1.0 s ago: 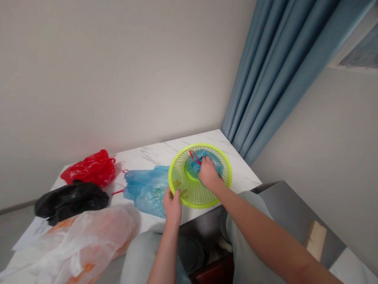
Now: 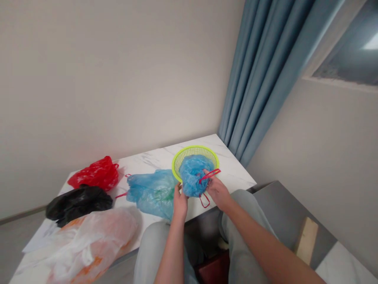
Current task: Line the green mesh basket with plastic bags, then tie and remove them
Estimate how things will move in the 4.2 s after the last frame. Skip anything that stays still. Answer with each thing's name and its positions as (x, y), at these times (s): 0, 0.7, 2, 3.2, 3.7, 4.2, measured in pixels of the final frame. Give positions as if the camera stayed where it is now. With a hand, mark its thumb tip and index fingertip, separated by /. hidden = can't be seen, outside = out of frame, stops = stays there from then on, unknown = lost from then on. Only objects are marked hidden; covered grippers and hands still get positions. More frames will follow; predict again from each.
blue plastic bag with red drawstring: (196, 175) (197, 252) (232, 268) (229, 237) (226, 240) (242, 216)
left hand: (186, 185)/(184, 182) outside/(196, 256) (174, 256)/(177, 263) (156, 261)/(157, 239) (144, 241)/(149, 229) unknown

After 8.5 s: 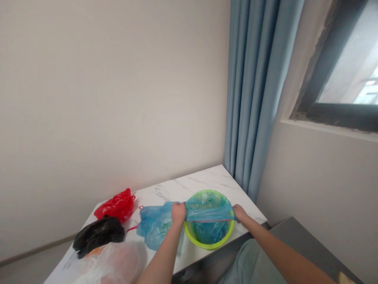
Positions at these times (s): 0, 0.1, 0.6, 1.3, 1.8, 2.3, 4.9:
left hand: (181, 203)/(181, 204) (181, 204)/(179, 201) (186, 229)/(184, 221) (187, 249)/(187, 242) (205, 259)/(203, 249) unknown

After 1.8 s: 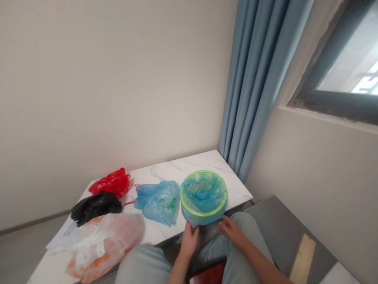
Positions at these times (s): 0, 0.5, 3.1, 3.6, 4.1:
right hand: (219, 222)/(217, 219) (218, 226)/(217, 213) (218, 227)/(217, 227) stops

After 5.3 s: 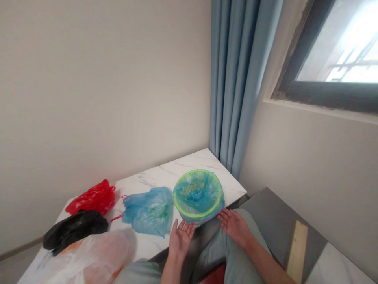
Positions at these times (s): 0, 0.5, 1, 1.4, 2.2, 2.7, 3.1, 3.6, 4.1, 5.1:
green mesh basket: (198, 195) (198, 195) (198, 196) (198, 207) (197, 204) (196, 203) (199, 202) (197, 204) (197, 202) (201, 199)
blue plastic bag with red drawstring: (198, 197) (199, 196) (199, 199) (199, 210) (197, 206) (196, 204) (199, 203) (196, 204) (197, 204) (197, 201)
left hand: (181, 219)/(184, 221) (180, 220)/(181, 221) (189, 216)/(187, 218) (184, 226)/(185, 226) (180, 223)/(177, 224) (179, 220)/(177, 220) (184, 221)/(182, 221) (190, 225)/(189, 221) (186, 229)/(186, 235) unknown
right hand: (229, 211)/(223, 210) (229, 211)/(219, 207) (226, 212)/(223, 213) (230, 213)/(227, 213) (211, 185)/(208, 188) (214, 186)/(212, 188) (216, 180)/(216, 177) (211, 187)/(206, 182) (221, 185)/(220, 178) (221, 204)/(222, 209)

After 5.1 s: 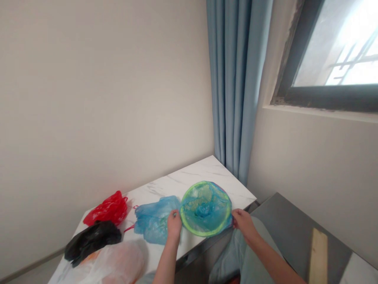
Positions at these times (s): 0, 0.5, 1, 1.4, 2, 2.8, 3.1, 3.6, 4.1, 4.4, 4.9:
blue plastic bag with red drawstring: (206, 209) (211, 212) (208, 207) (206, 205) (209, 207) (204, 198) (206, 196) (201, 197) (192, 193) stops
right hand: (230, 212)/(231, 216) (218, 217)/(225, 218) (222, 211)/(228, 212) (224, 216)/(227, 215) (226, 177)/(227, 180) unknown

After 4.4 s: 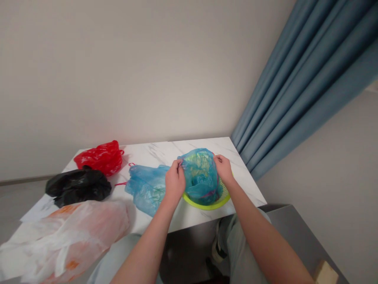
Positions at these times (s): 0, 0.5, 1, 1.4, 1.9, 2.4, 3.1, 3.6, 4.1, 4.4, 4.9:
left hand: (182, 166)/(185, 162) (185, 167)/(186, 158) (174, 162)/(177, 166) (168, 163)/(166, 166) (171, 161)/(170, 164) (170, 165)/(169, 165) (162, 162)/(157, 163) (160, 155)/(162, 155) (165, 160)/(157, 150) (168, 156)/(160, 148) (177, 161)/(169, 151)
right hand: (214, 157)/(212, 160) (215, 159)/(214, 161) (214, 154)/(214, 155) (220, 156)/(223, 154) (224, 151)/(224, 151) (222, 156)/(226, 153) (236, 151)/(238, 152) (243, 156)/(245, 156) (242, 156)/(249, 154) (242, 153)/(244, 150) (237, 151)/(235, 149)

